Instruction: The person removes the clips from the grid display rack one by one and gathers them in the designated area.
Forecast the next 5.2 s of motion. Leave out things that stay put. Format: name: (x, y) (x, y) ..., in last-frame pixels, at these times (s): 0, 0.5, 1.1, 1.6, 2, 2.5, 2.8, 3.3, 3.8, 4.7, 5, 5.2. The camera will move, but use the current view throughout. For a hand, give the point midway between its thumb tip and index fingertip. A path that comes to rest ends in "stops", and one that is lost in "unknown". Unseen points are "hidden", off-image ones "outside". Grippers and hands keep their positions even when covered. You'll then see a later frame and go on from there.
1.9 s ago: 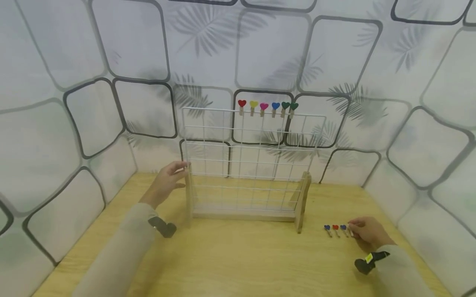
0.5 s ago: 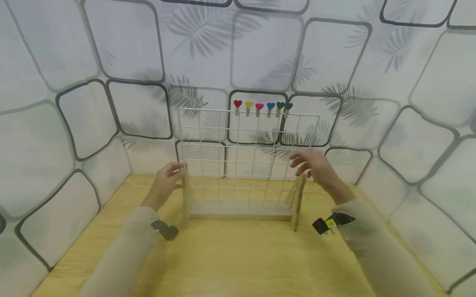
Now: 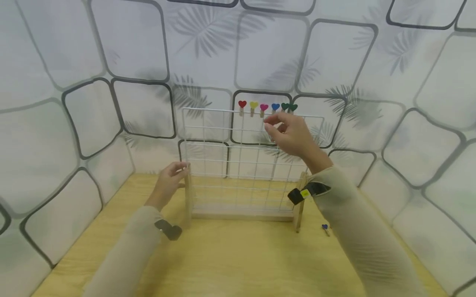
red heart clip: (242, 107) (242, 107) (242, 110) (241, 111) (260, 137) (290, 168) (306, 185) (334, 207) (352, 222) (355, 229) hidden hidden
right hand: (264, 126) (239, 102) (241, 107) (242, 107) (261, 136) (290, 166) (306, 182) (331, 203) (352, 220) (356, 225) (346, 215) (327, 201)

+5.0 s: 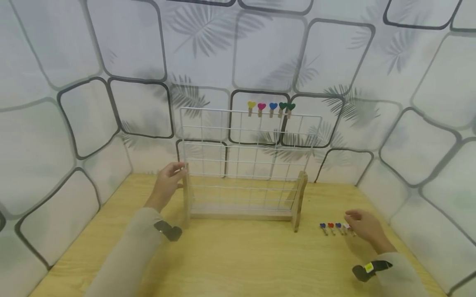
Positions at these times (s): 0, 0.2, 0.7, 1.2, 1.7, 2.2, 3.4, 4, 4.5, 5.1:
yellow heart clip: (251, 107) (251, 107) (251, 107) (251, 107) (250, 113) (249, 112) (274, 212) (320, 238) (324, 241) (324, 242)
right hand: (344, 214) (325, 200) (278, 146) (250, 102) (249, 108) (248, 108) (274, 208) (320, 231) (324, 235) (319, 199)

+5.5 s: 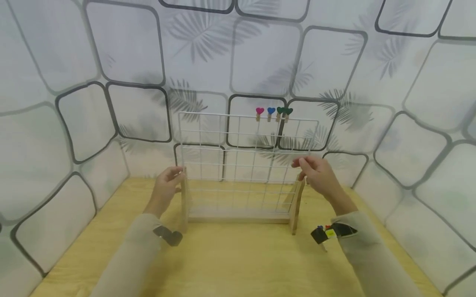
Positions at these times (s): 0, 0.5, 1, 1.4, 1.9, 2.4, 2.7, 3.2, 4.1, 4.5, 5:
pink heart clip: (259, 113) (259, 113) (259, 113) (259, 115) (258, 114) (259, 109) (270, 136) (296, 191) (337, 239) (334, 246) (331, 247)
right hand: (295, 162) (274, 120) (257, 107) (257, 114) (256, 115) (258, 109) (269, 139) (293, 191) (333, 237) (332, 243) (332, 230)

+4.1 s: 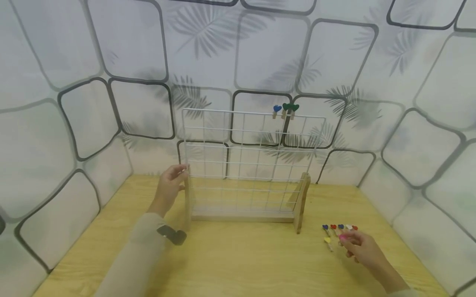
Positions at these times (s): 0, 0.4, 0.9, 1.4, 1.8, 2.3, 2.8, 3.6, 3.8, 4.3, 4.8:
pink heart clip: (343, 239) (340, 246) stops
blue heart clip: (277, 111) (277, 111) (277, 111) (277, 111) (277, 111) (274, 113) (269, 123) (330, 221) (338, 235) (343, 243) (343, 243)
right hand: (338, 237) (337, 243) (337, 230) (304, 169) (282, 115) (274, 110) (271, 120) (327, 214) (336, 229) (342, 237) (338, 189)

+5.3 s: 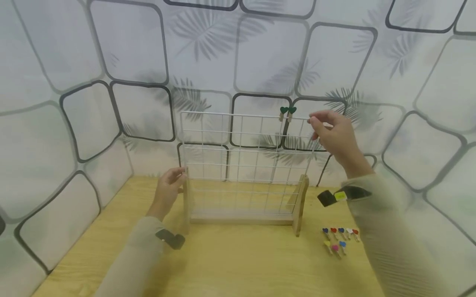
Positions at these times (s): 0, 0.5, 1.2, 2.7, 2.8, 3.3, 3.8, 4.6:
green heart clip: (292, 112) (291, 112) (294, 114) (351, 246) (351, 247) (351, 248) (351, 248) hidden
right hand: (309, 120) (289, 111) (295, 111) (351, 242) (352, 245) (352, 234) (324, 162) (277, 108)

